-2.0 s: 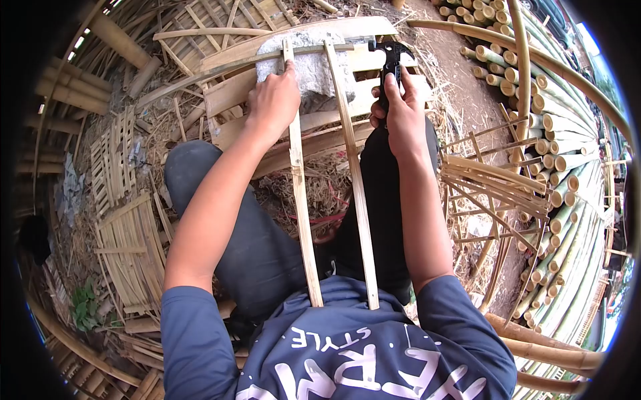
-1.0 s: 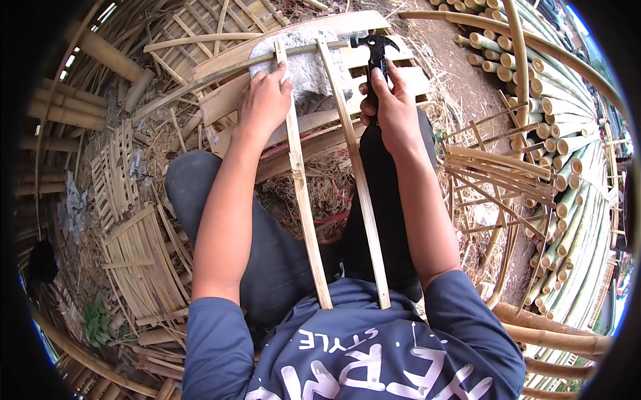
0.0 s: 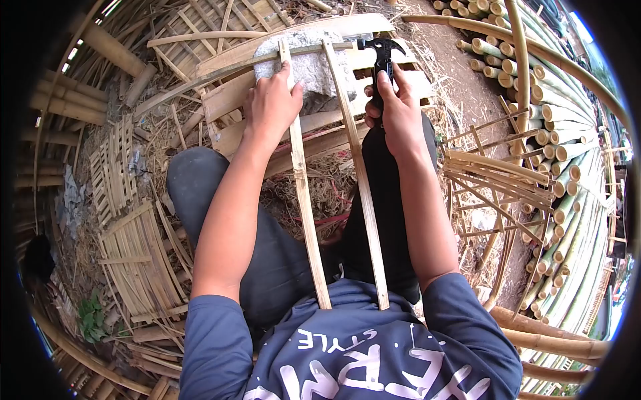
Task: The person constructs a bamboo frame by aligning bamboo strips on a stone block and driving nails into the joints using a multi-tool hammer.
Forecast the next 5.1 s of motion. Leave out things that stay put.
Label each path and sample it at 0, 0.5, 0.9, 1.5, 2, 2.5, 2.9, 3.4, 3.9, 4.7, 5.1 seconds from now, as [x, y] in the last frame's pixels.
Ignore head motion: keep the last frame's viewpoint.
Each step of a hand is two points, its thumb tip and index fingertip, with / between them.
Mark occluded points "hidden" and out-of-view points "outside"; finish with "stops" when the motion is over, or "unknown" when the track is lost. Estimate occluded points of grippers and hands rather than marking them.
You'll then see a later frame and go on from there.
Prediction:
black multi-tool hammer: [383, 65] [382, 65] [381, 65] [379, 67] [384, 70] [396, 76] [398, 75] [392, 72] [422, 40] [364, 58] [364, 58]
right hand: [376, 75]/[382, 63] [379, 75]/[382, 63] [377, 75]/[381, 63] [375, 75]/[377, 65] [376, 75]/[379, 65] [379, 76]/[380, 69] [381, 76]/[379, 69] [376, 77]/[380, 66] [412, 48]/[416, 36] [378, 53]/[385, 49] [359, 35]/[351, 34]

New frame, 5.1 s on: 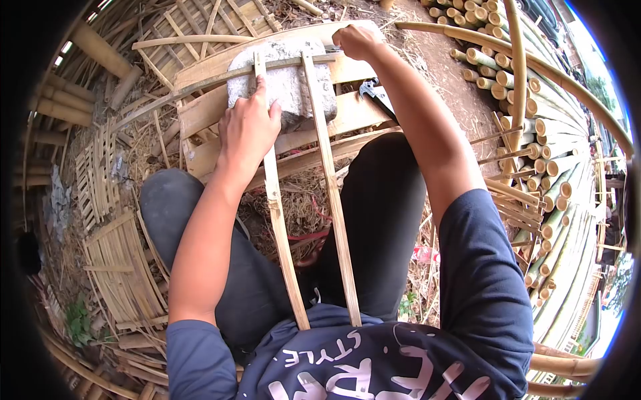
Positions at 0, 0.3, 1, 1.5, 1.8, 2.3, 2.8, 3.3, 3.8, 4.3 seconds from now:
right hand: [345, 44]/[337, 43] [347, 44]/[336, 43] [340, 44]/[336, 43] [341, 45]/[335, 41] [345, 46]/[341, 43] [340, 44]/[335, 45] [335, 43]/[331, 45] [338, 42]/[337, 43] [364, 39]/[366, 36] [387, 36]/[386, 33]

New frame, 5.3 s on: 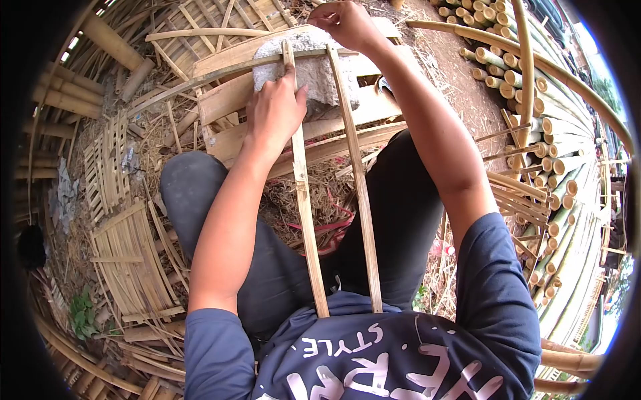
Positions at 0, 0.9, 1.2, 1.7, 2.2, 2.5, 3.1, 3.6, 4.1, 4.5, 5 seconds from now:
small metal nail: [309, 22] [283, 49] [282, 50] [283, 49] [282, 48] [281, 48] hidden hidden [288, 45] stops
left hand: [303, 87]/[290, 68] [303, 88]/[292, 78] [303, 89]/[293, 84] [303, 88]/[292, 75] [285, 58]/[276, 47] [279, 55]/[274, 45] [290, 47]/[280, 49] [288, 47]/[279, 49] [290, 48]/[281, 52] [285, 50]/[278, 53] [291, 48]/[280, 52]
right hand: [319, 17]/[315, 18] [291, 44]/[289, 41] [289, 46]/[285, 43] [291, 47]/[286, 47] [290, 49]/[286, 46] [296, 47]/[285, 43] [304, 51]/[284, 45] [305, 51]/[285, 45] [318, 13]/[310, 2] [451, 40]/[447, 40] [446, 100]/[446, 103]

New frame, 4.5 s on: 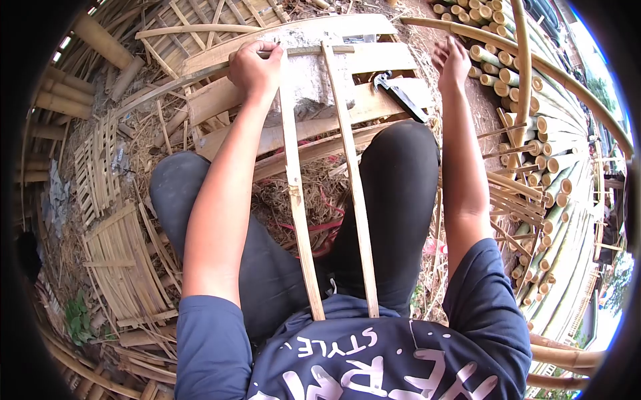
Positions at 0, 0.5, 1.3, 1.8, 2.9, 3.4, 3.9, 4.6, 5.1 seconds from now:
black multi-tool hammer: [400, 97] [400, 97] [404, 87] [415, 61] [303, 35] [301, 31] [323, 31] [339, 31] [324, 37]
left hand: [278, 46]/[271, 50] [284, 45]/[272, 48] [281, 45]/[271, 50] [282, 46]/[273, 50] [282, 48]/[272, 52] [282, 49]/[276, 52] [289, 54]/[277, 38] [294, 61]/[279, 39] [296, 66]/[277, 38]
right hand: [450, 38]/[446, 38] [443, 100]/[443, 102] [405, 95]/[417, 93] [414, 69]/[415, 73] [311, 50]/[316, 29] [308, 52]/[312, 27] [323, 50]/[331, 28] [337, 44]/[348, 32] [326, 53]/[329, 26]

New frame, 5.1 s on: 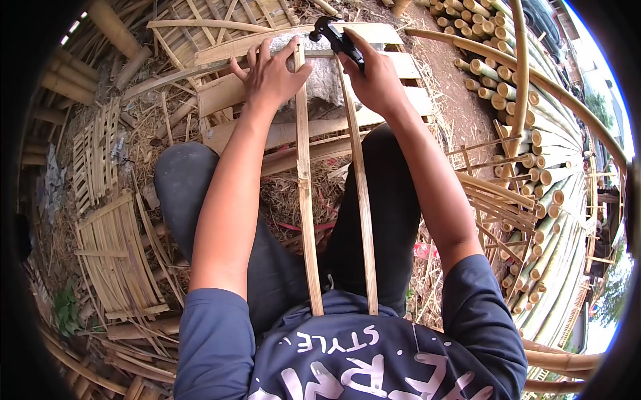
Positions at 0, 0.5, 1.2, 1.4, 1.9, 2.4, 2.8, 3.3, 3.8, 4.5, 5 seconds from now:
black multi-tool hammer: [340, 42] [316, 40] [304, 41] [303, 43] [311, 37] [300, 48] [305, 44] [311, 46] [315, 45] [334, 33] [344, 35]
bamboo strip frame: [303, 178] [305, 180] [306, 180] [306, 179] [306, 179] [308, 182] [303, 182] [306, 180] [307, 178] [304, 183] [306, 193]
left hand: [310, 67]/[294, 38] [306, 68]/[292, 39] [305, 69]/[290, 43] [306, 70]/[289, 42] [309, 67]/[290, 41] [308, 73]/[292, 48] [302, 63]/[287, 42] [312, 71]/[289, 44] [310, 73]/[287, 41] [298, 57]/[263, 33] [308, 146]/[320, 158]
right hand: [342, 56]/[347, 32] [330, 62]/[325, 30] [324, 61]/[308, 29] [335, 69]/[311, 23] [332, 65]/[310, 19] [329, 74]/[308, 30] [331, 70]/[306, 30] [330, 66]/[312, 35] [340, 63]/[315, 45] [345, 56]/[335, 23] [351, 55]/[345, 23]

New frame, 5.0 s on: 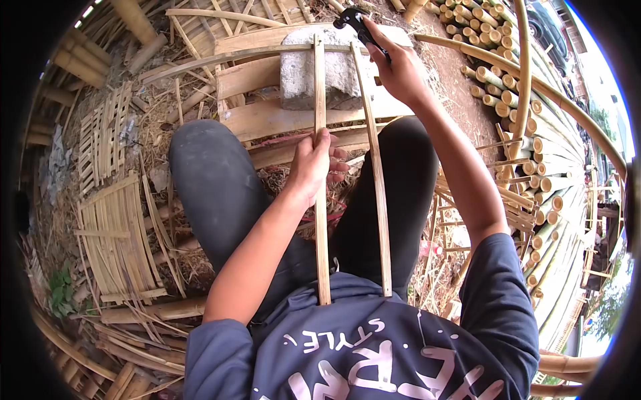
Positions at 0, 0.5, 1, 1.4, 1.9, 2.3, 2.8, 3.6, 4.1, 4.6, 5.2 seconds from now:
black multi-tool hammer: [364, 31] [342, 36] [336, 43] [334, 43] [347, 31] [331, 20] [348, 25] [327, 32] [330, 36] [340, 23] [413, 18]
bamboo strip frame: [320, 170] [321, 170] [321, 168] [321, 163] [319, 151] [322, 153] [320, 150] [324, 150] [324, 149] [323, 147] [328, 145]
right hand: [369, 49]/[365, 21] [353, 55]/[343, 26] [344, 57]/[330, 29] [345, 59]/[331, 33] [364, 51]/[349, 26] [362, 40]/[347, 11] [363, 37]/[349, 6] [357, 35]/[333, 12] [348, 51]/[333, 30] [343, 30]/[335, 3] [401, 12]/outside

